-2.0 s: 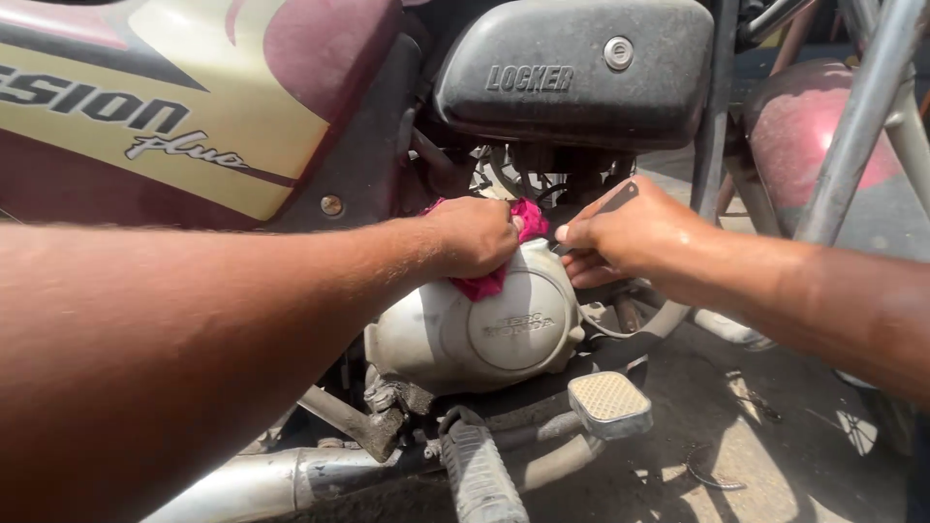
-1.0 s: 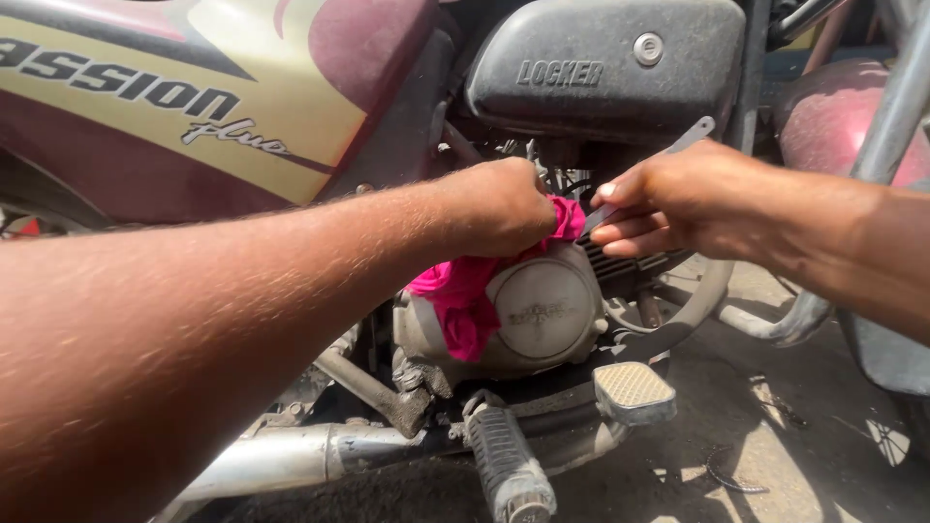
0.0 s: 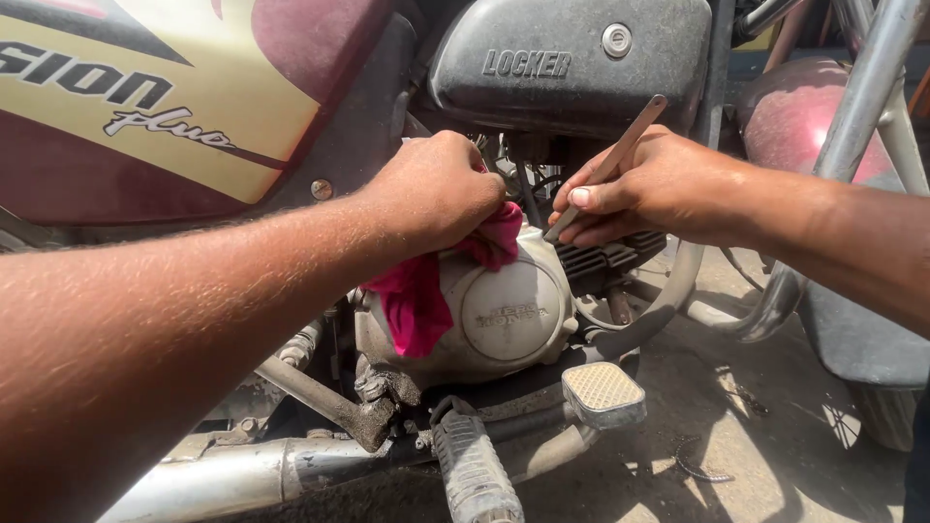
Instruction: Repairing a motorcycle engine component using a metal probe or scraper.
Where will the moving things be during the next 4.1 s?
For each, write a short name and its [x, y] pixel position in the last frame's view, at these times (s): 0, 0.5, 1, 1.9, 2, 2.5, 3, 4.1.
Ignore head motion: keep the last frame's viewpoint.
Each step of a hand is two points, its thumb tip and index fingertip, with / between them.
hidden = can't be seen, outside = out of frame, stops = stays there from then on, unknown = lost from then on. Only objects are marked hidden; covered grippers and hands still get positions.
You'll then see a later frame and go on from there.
pink cloth rag: [424, 283] [436, 282] [424, 195] [458, 206] [462, 201] [458, 183] [446, 329] [504, 215]
flat metal hacksaw blade scraper: [604, 169] [609, 161] [597, 139] [596, 142] [602, 135] [636, 85] [650, 98] [643, 169]
left hand: [491, 196]/[478, 199] [506, 210]/[486, 199] [523, 200]/[510, 177] [535, 251]/[533, 212] [554, 255]/[547, 193] [576, 280]/[568, 190] [548, 271]/[531, 237] [579, 256]/[552, 231]
right hand: [565, 198]/[552, 209] [566, 185]/[556, 197] [573, 159]/[566, 178] [567, 170]/[565, 189] [573, 173]/[570, 188] [609, 122]/[610, 141] [626, 114]/[625, 125] [600, 214]/[598, 227]

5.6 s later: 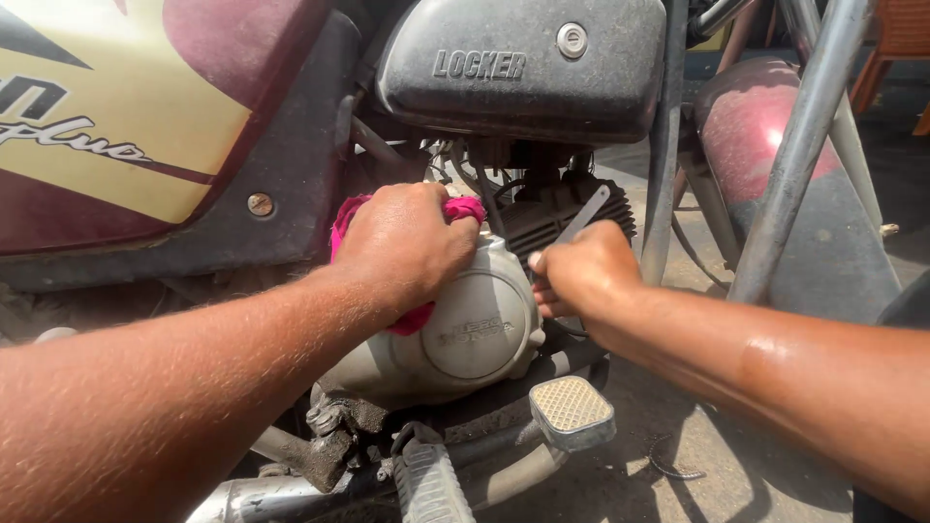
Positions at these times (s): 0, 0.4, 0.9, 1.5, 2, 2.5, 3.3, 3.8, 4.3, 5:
flat metal hacksaw blade scraper: [573, 231] [579, 185] [575, 222] [576, 224] [569, 201] [555, 280] [555, 212] [580, 190] [586, 170] [595, 205]
left hand: [482, 222]/[462, 214] [479, 224]/[457, 221] [476, 226]/[452, 220] [474, 225]/[446, 219] [468, 225]/[441, 221] [480, 222]/[448, 212] stops
right hand: [543, 241]/[542, 259] [541, 225]/[538, 244] [533, 249]/[531, 252] [541, 239]/[538, 250] [534, 234]/[535, 246] [557, 245]/[554, 250] [529, 244]/[555, 258] [545, 233]/[557, 252] [545, 241]/[554, 260] [562, 230]/[560, 242]

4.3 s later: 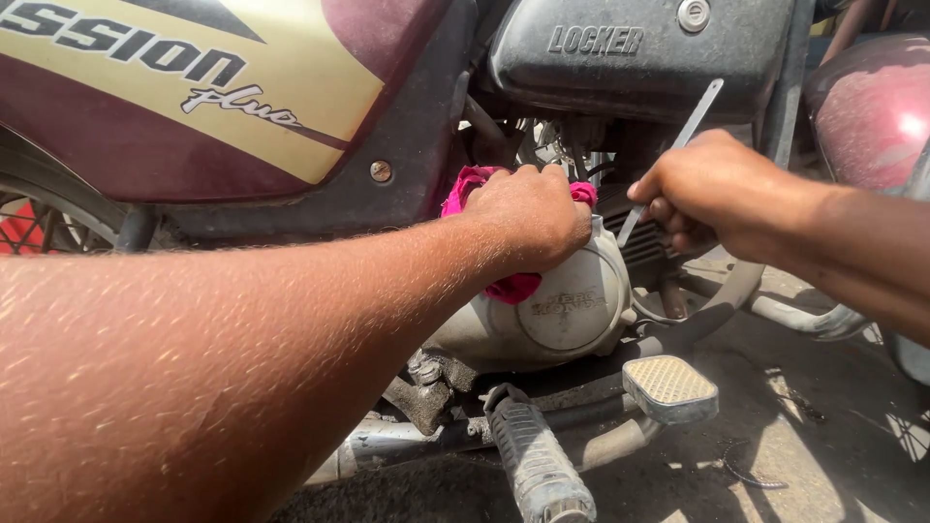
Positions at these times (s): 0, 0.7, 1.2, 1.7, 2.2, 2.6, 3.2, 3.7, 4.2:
pink cloth rag: [491, 215] [483, 215] [478, 218] [479, 215] [474, 220] [477, 224] [475, 223] [476, 222] [506, 192]
flat metal hacksaw blade scraper: [670, 161] [677, 197] [708, 266] [721, 271] [692, 259] [681, 259] [681, 249] [682, 270] [734, 159]
left hand: [566, 216]/[536, 199] [563, 218]/[530, 199] [563, 216]/[531, 196] [563, 217]/[530, 197] [566, 217]/[529, 197] [563, 221]/[528, 199] [563, 222]/[528, 201] [559, 220]/[527, 199] [590, 217]/[578, 176]
right hand: [621, 233]/[631, 252] [640, 222]/[637, 235] [663, 273]/[654, 285] [660, 281]/[649, 291] [640, 256]/[640, 269] [638, 259]/[634, 270] [643, 258]/[634, 266] [639, 267]/[628, 280] [661, 179]/[656, 193]

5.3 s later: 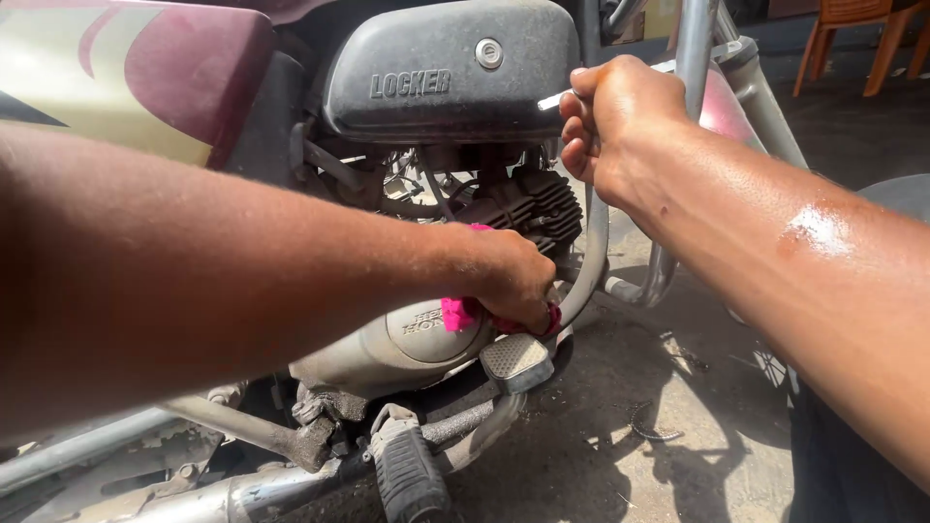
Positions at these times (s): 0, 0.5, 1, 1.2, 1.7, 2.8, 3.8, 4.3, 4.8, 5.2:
pink cloth rag: [472, 302] [451, 226] [361, 299] [390, 230] [273, 298] [269, 334] [216, 344] [216, 346] [222, 352] [228, 352]
flat metal hacksaw blade scraper: [618, 81] [611, 84] [580, 133] [515, 148] [504, 83] [383, 158] [412, 162] [398, 202] [369, 285] [351, 297]
left hand: [533, 320]/[505, 299] [505, 307]/[480, 286] [417, 263]/[412, 270] [400, 167]/[418, 176] [375, 220]/[386, 226] [337, 249]/[310, 250] [288, 328]/[291, 268] [278, 341]/[293, 278] [275, 339]/[303, 264] [278, 340]/[299, 270]
right hand: [586, 78]/[580, 91] [566, 86]/[565, 102] [530, 154]/[531, 165] [474, 161]/[478, 171] [447, 111]/[451, 135] [359, 225]/[359, 215] [381, 184]/[397, 198] [366, 235]/[381, 240] [336, 326]/[355, 323] [327, 358]/[338, 339]

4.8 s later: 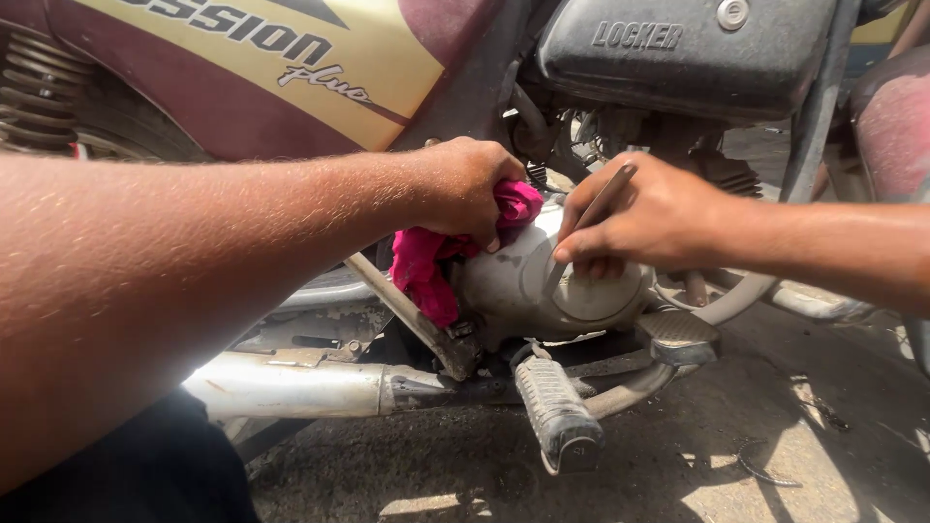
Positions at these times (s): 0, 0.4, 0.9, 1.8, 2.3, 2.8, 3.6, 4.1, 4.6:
pink cloth rag: [439, 250] [441, 252] [437, 266] [425, 270] [422, 274] [441, 266] [425, 239] [428, 231] [428, 226]
flat metal hacksaw blade scraper: [589, 225] [573, 230] [561, 245] [563, 254] [565, 240] [560, 247] [539, 285] [525, 292] [512, 274]
left hand: [485, 251]/[515, 197] [485, 254]/[510, 202] [505, 244]/[519, 194] [488, 244]/[500, 227] [479, 274]/[513, 207] [484, 290]/[510, 186] [429, 229]/[466, 209] [422, 222]/[456, 206] [419, 220]/[454, 201]
right hand: [551, 251]/[561, 256] [541, 275]/[545, 264] [538, 293]/[540, 281] [552, 280]/[546, 276] [549, 262]/[548, 255] [555, 253]/[554, 248] [522, 291]/[528, 287] [517, 304]/[506, 296] [498, 291]/[493, 286]

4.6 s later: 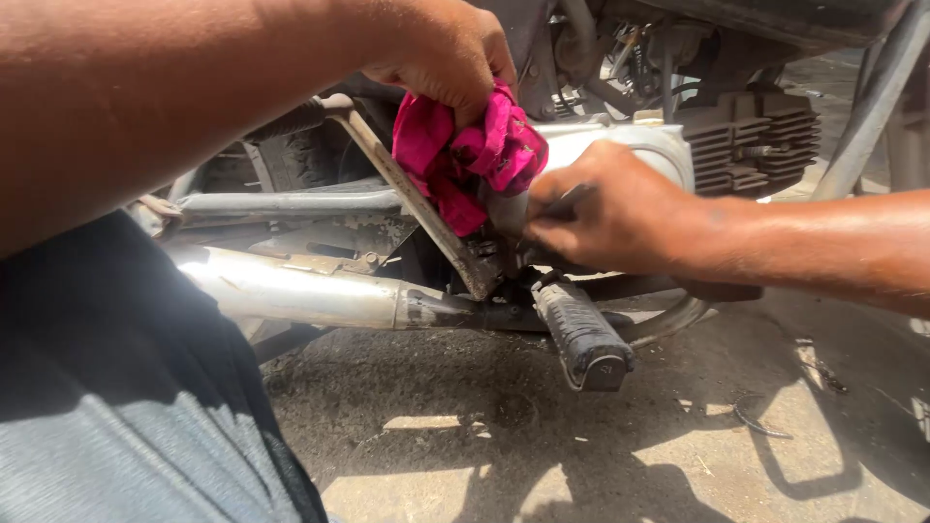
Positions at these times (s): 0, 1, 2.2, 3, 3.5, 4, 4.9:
pink cloth rag: [465, 151] [458, 130] [450, 127] [455, 134] [460, 127] [457, 124] [457, 132]
flat metal hacksaw blade scraper: [552, 212] [546, 179] [530, 167] [547, 212] [562, 184] [552, 196] [556, 181]
left hand: [457, 141]/[496, 127] [452, 105]/[465, 100] [452, 94]/[465, 88] [457, 98]/[470, 89] [454, 101]/[468, 94] [450, 97]/[468, 91] [458, 102]/[470, 96]
right hand: [535, 229]/[530, 223] [520, 211]/[519, 213] [519, 197]/[514, 211] [532, 232]/[532, 230] [536, 232]/[534, 232] [526, 236]/[530, 235] [519, 222]/[525, 230]

